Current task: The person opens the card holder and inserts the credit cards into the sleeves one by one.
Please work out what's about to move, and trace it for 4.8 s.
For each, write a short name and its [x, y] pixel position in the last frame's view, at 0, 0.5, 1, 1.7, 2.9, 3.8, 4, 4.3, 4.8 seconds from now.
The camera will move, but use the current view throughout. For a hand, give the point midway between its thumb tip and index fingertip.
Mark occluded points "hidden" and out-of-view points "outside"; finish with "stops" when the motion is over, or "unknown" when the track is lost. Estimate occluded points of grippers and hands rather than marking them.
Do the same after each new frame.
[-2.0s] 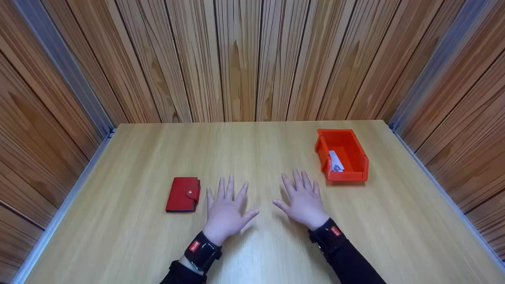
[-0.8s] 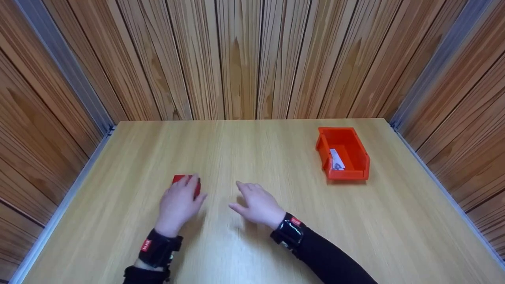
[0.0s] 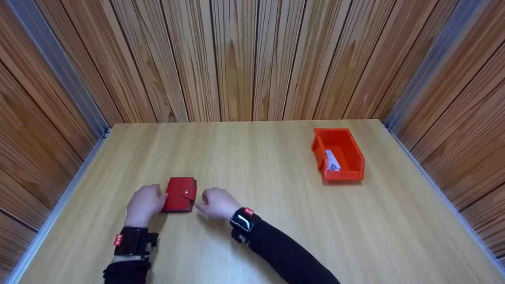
red leather card holder: [179, 194] [180, 194] [181, 194] [194, 195] [246, 191] [268, 194] stops
left hand: [167, 196] [170, 197] [172, 196] [186, 198] [239, 194] [260, 200] stops
right hand: [204, 204] [198, 203] [199, 202] [211, 200] [264, 194] [286, 196] [286, 197] [286, 198] [284, 194]

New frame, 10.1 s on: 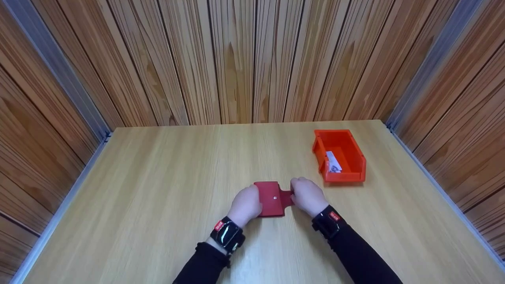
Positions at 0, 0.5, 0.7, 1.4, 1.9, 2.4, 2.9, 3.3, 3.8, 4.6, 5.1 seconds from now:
left hand: [261, 198] [261, 199] [262, 198] [281, 197] [285, 193] [283, 194] [276, 191] [270, 191] [263, 192] [245, 195] [237, 197]

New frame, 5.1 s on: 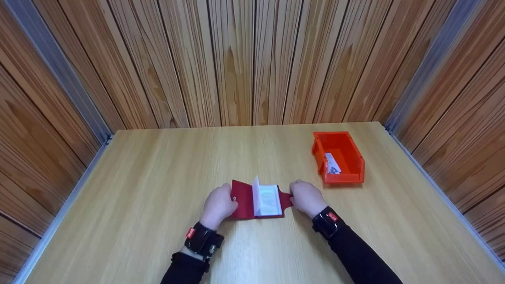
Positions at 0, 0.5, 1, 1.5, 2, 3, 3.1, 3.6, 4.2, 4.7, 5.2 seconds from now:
right hand: [296, 198] [296, 197] [296, 198] [296, 198] [294, 196] [258, 200] [257, 201] [255, 206] stops

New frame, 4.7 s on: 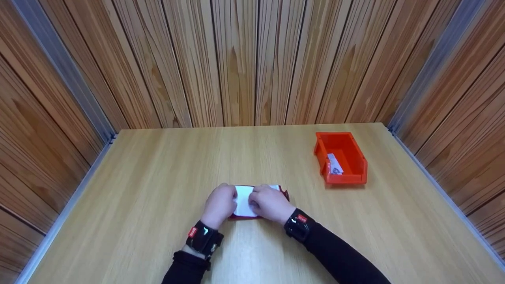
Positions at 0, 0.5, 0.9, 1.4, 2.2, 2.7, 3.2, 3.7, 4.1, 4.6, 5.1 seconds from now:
right hand: [257, 207] [257, 207] [261, 196] [273, 188] [276, 187] [277, 187] [277, 185] [273, 182] [271, 181] [266, 181] [260, 185]

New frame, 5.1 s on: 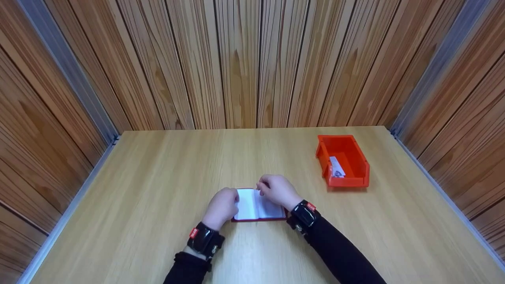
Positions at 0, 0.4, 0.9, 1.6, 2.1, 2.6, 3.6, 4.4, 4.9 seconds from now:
right hand: [262, 187] [259, 197] [260, 202] [259, 203] [260, 203] [259, 202] [270, 189] [324, 160] [341, 158]

